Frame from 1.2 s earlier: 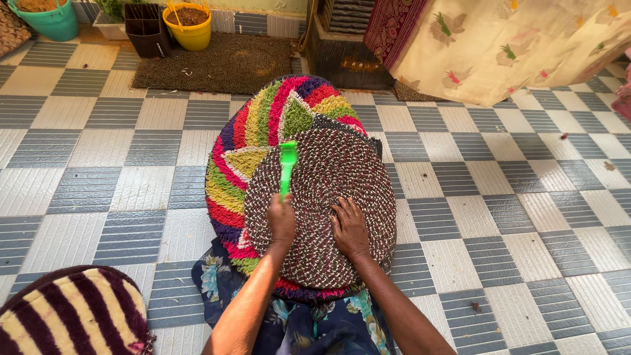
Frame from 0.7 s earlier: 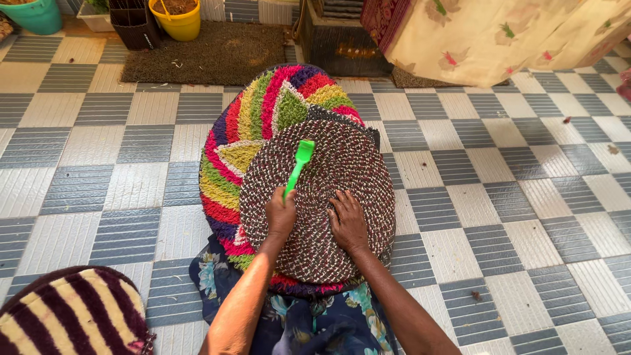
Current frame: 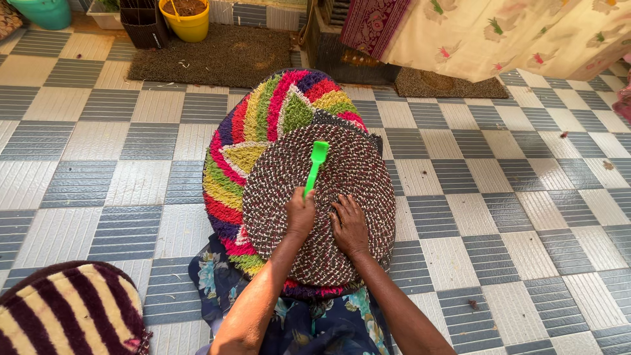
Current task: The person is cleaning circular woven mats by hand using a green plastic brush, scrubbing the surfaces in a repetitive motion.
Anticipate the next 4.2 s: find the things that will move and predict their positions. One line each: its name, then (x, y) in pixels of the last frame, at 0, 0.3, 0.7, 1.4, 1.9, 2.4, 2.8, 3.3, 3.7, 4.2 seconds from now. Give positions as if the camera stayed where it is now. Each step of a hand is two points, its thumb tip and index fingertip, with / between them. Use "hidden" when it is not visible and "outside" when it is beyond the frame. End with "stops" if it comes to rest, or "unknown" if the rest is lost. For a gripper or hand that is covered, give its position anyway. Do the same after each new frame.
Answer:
green plastic brush: (314, 168) (272, 173) (273, 167) (280, 160) (308, 145) (269, 174) (288, 160) (269, 173) stops
left hand: (311, 191)/(313, 195) (268, 197)/(269, 201) (275, 194)/(279, 198) (278, 185)/(282, 186) (307, 170)/(309, 170) (281, 194)/(281, 196) (291, 182)/(292, 182) (278, 196)/(278, 195) (270, 193)/(271, 193) (273, 194)/(274, 195)

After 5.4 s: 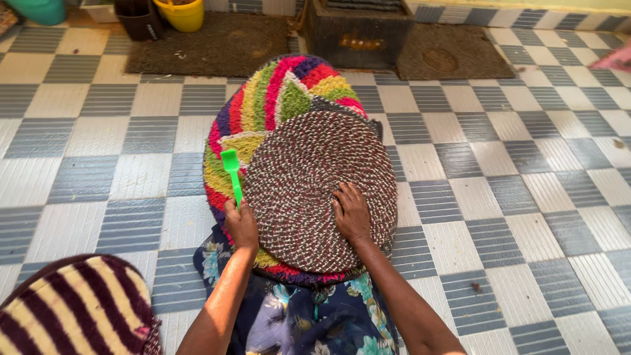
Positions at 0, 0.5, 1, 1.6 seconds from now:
green plastic brush: (234, 176) (321, 162) (339, 146) (361, 151)
left hand: (242, 200)/(241, 201) (314, 192)/(317, 192) (286, 205)/(277, 182) (290, 208)/(281, 184)
right hand: (334, 201)/(336, 194) (316, 191)/(313, 186) (338, 174)/(334, 168) (365, 174)/(361, 170)

